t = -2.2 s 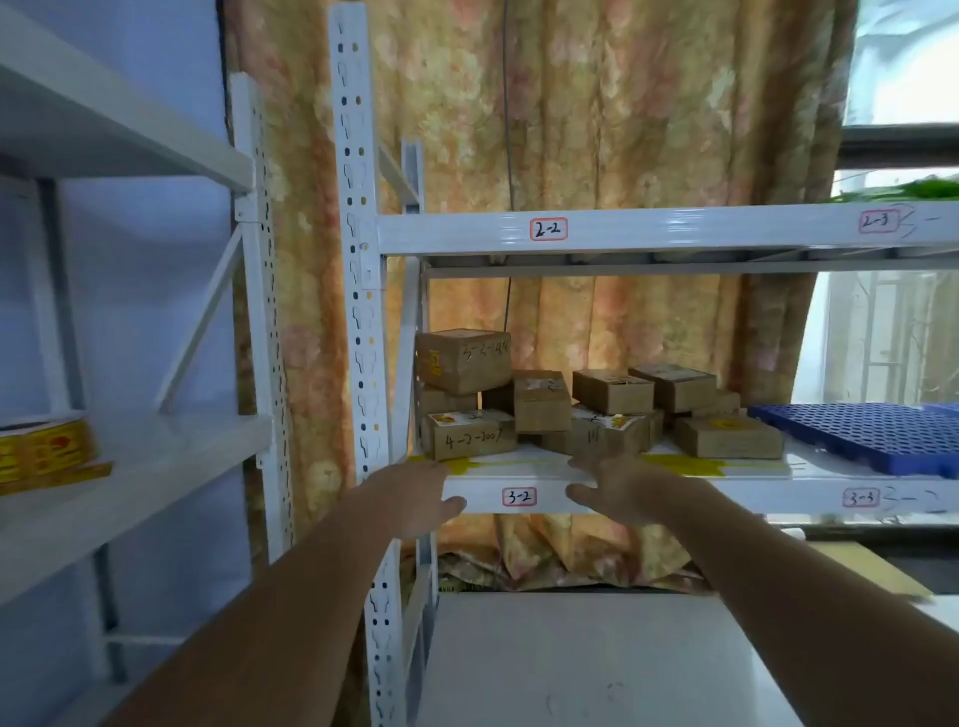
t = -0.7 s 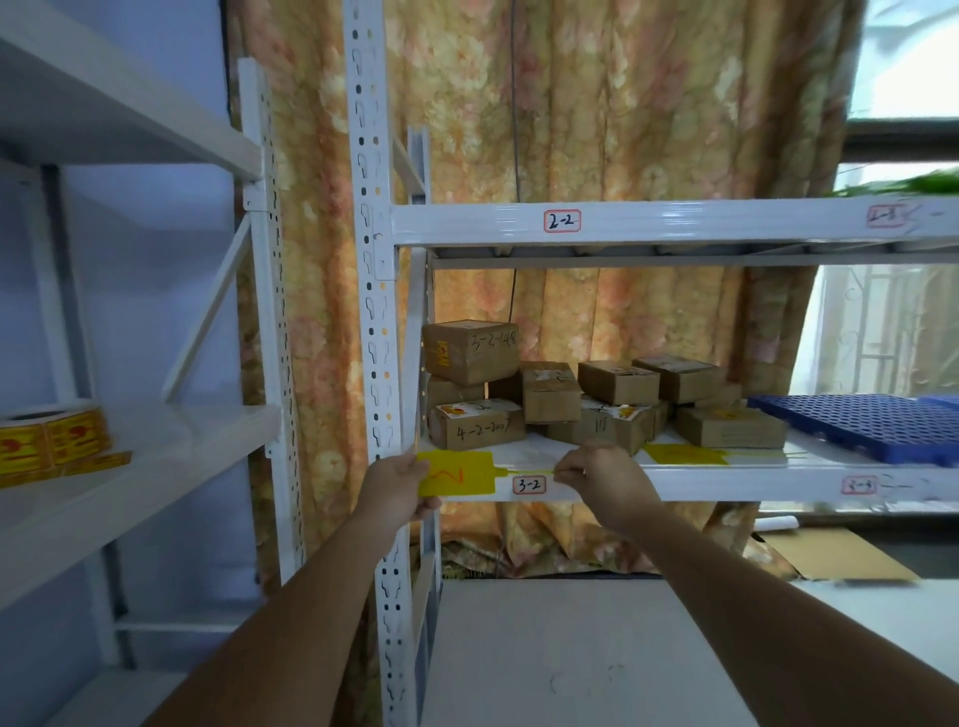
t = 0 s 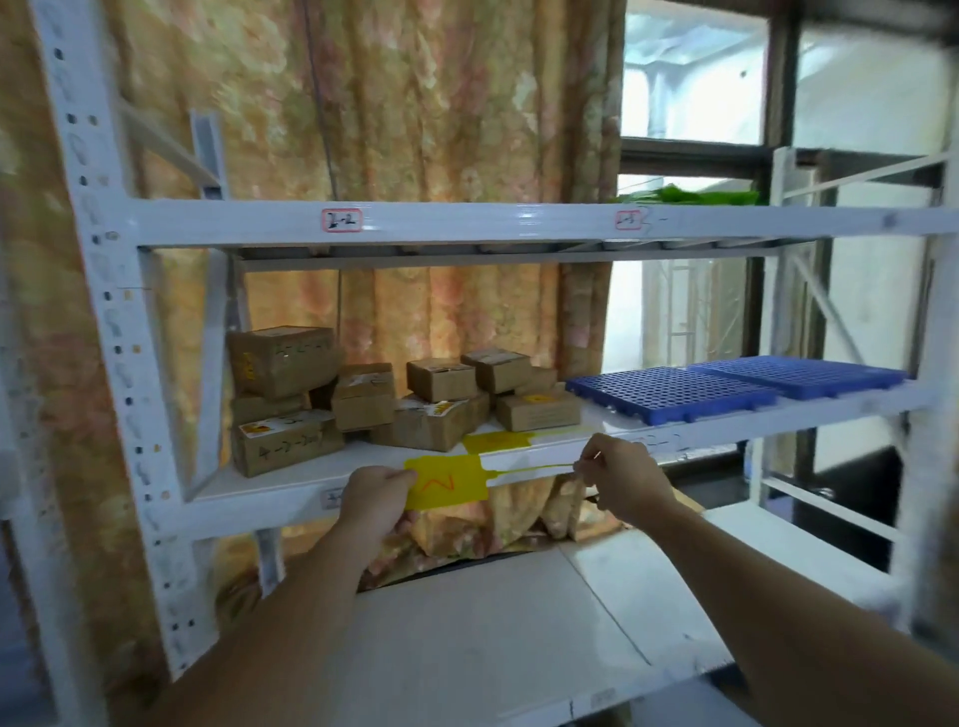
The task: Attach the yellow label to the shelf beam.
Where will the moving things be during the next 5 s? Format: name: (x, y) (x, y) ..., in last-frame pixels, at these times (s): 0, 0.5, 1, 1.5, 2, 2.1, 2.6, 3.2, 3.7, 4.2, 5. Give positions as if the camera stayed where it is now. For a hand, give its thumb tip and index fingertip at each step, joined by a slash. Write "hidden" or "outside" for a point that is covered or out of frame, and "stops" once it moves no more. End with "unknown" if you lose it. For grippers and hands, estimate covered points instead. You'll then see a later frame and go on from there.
yellow tag marked 2: (447, 481) (674, 458) (798, 413) (827, 380) (822, 378) (819, 377) (805, 380) (815, 378) stops
left hand: (413, 470)/(419, 486) (626, 443)/(636, 466) (755, 401)/(759, 402) (825, 397)/(804, 375) (829, 402)/(798, 374) (825, 397)/(791, 379) (816, 386)/(773, 374) (756, 365)/(700, 360) (658, 462)/(576, 508) (563, 486)/(490, 502) (507, 443)/(470, 461)
right hand: (579, 465)/(583, 472) (807, 447)/(821, 454) (935, 412)/(945, 419) (946, 377)/(956, 383) (892, 351)/(902, 359) (884, 350)/(896, 358) (863, 368)/(870, 370) (762, 354)/(738, 343) (663, 435)/(616, 414) (587, 437)/(572, 438) (590, 422)/(602, 429)

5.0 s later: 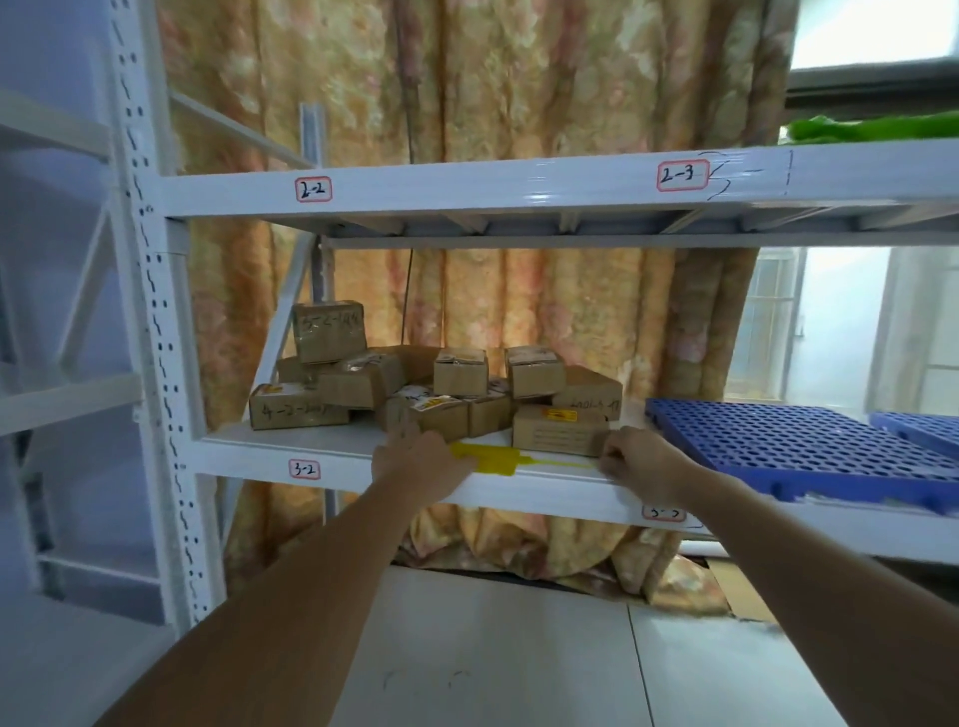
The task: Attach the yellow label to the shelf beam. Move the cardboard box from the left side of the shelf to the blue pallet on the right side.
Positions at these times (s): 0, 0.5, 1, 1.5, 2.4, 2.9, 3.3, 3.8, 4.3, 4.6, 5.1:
yellow tag marked 1: (484, 459) (491, 447) (617, 440) (745, 458) (729, 456) stops
left hand: (472, 458)/(435, 467) (482, 469)/(474, 462) (615, 446)/(611, 445) (777, 460)/(761, 456) (751, 460)/(705, 472) (753, 451)/(678, 421) (609, 472)/(545, 440) (284, 520)/(237, 498) (193, 471)/(180, 447) (242, 406)/(229, 402) (272, 285)/(290, 323)
right hand: (606, 458)/(613, 472) (646, 462)/(639, 472) (824, 470)/(814, 476) outside (904, 448)/(896, 456) (870, 429)/(850, 415) (682, 474)/(670, 425) (385, 518)/(407, 463) (257, 466)/(303, 430) (260, 386)/(290, 375) (324, 284)/(361, 281)

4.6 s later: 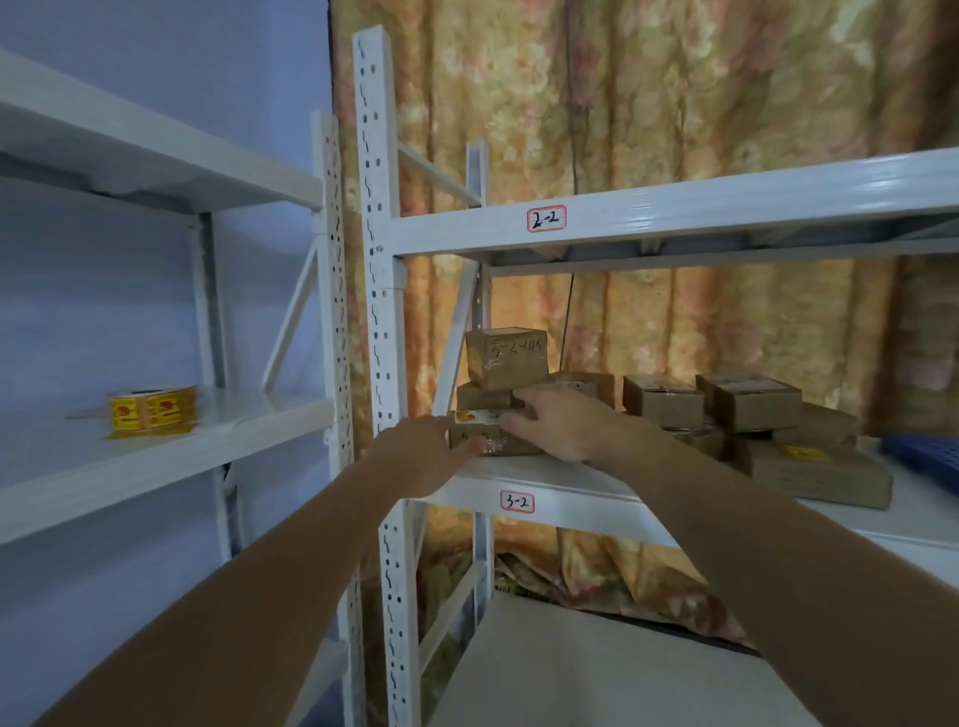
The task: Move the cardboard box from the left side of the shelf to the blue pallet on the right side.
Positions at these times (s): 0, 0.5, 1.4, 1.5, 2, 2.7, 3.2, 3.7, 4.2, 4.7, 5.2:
large cardboard box marked 3-2-148: (506, 358) (505, 360) (533, 315) (554, 320) (799, 353) outside outside outside outside outside outside
left hand: (485, 435)/(455, 430) (481, 314)/(478, 351) (488, 280)/(513, 298) (510, 282)/(537, 300) (746, 298)/(785, 328) outside outside outside outside outside outside
right hand: (500, 415)/(511, 404) (523, 311)/(550, 307) (526, 271)/(533, 293) (553, 274)/(552, 297) (839, 309)/(824, 336) outside outside outside outside outside outside

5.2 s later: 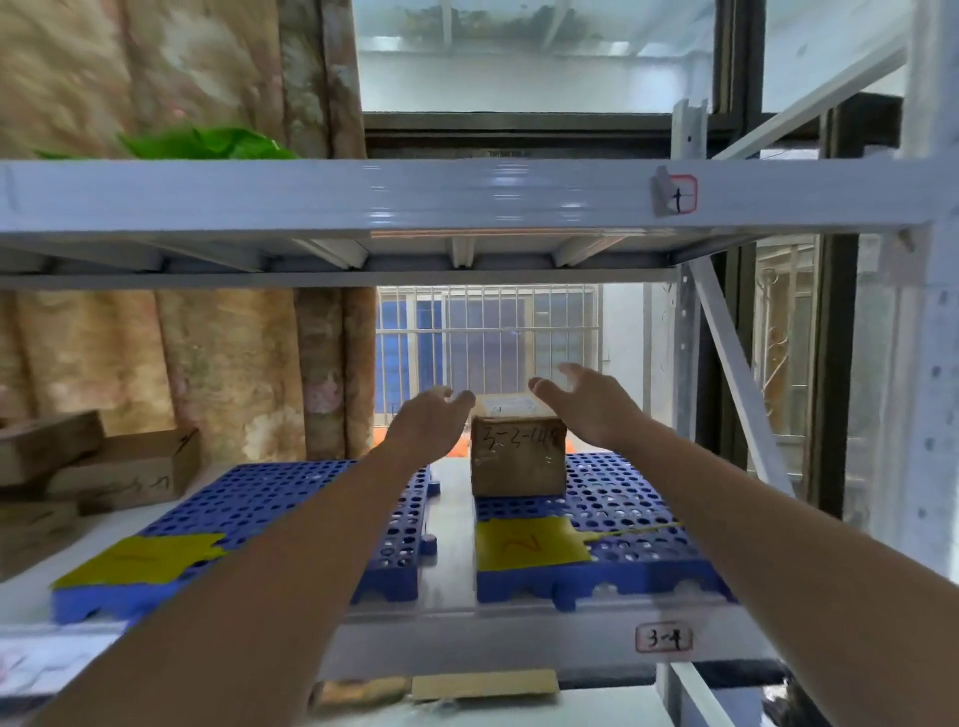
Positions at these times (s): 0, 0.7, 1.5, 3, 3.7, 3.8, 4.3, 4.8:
left hand: (469, 390)/(458, 405) (238, 475)/(211, 475) outside outside outside outside outside outside
right hand: (530, 377)/(559, 366) (243, 484)/(270, 448) outside outside outside outside outside outside

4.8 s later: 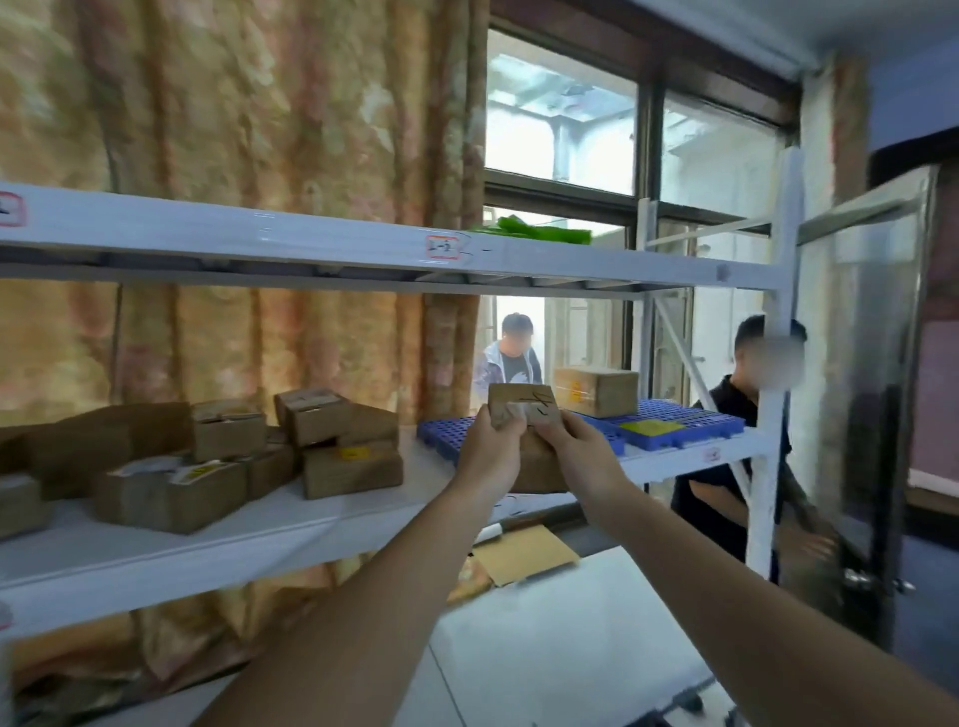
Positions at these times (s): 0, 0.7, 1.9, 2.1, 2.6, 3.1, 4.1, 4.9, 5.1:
small narrow cardboard box: (529, 435) (565, 412) (647, 359) (621, 346) (595, 353) stops
left hand: (519, 406)/(517, 409) (557, 382)/(549, 386) (656, 338)/(636, 343) (629, 326)/(610, 332) (603, 329)/(594, 340) (598, 338)/(607, 350) (569, 367)/(548, 377) (287, 533)/(203, 525) (149, 590)/(44, 590)
right hand: (540, 418)/(530, 414) (575, 396)/(569, 395) (668, 343)/(658, 347) (646, 332)/(635, 335) (620, 331)/(609, 344) (615, 340)/(612, 358) (581, 356)/(565, 350) (322, 533)/(288, 499) (210, 572)/(185, 543)

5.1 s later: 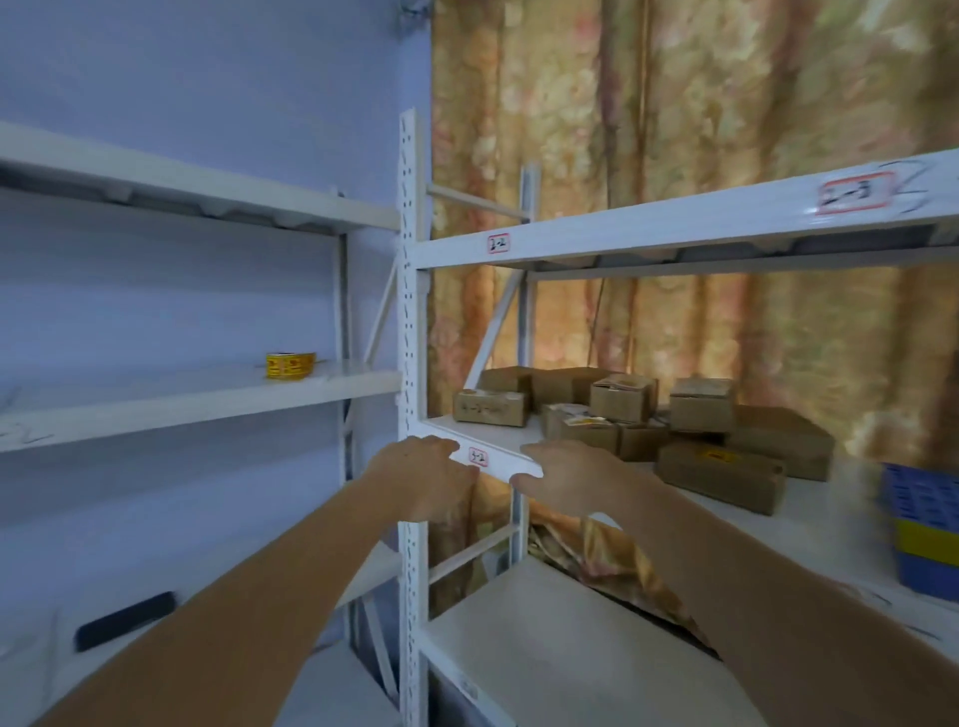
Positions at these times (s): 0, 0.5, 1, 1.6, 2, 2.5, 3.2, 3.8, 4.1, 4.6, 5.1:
cardboard box with white and orange sticker: (490, 406) (490, 406) (490, 406) (493, 405) (503, 377) (561, 370) (780, 470) outside hidden hidden hidden
left hand: (477, 462)/(458, 442) (428, 417)/(415, 404) (458, 394)/(451, 381) (472, 382)/(470, 385) (474, 355)/(484, 371) (535, 347)/(552, 367) (745, 420)/(781, 437) outside unknown
right hand: (513, 473)/(525, 454) (454, 421)/(463, 408) (465, 384)/(494, 380) (499, 383)/(509, 401) (520, 345)/(523, 345) (558, 328)/(580, 345) (777, 449)/(769, 443) unknown

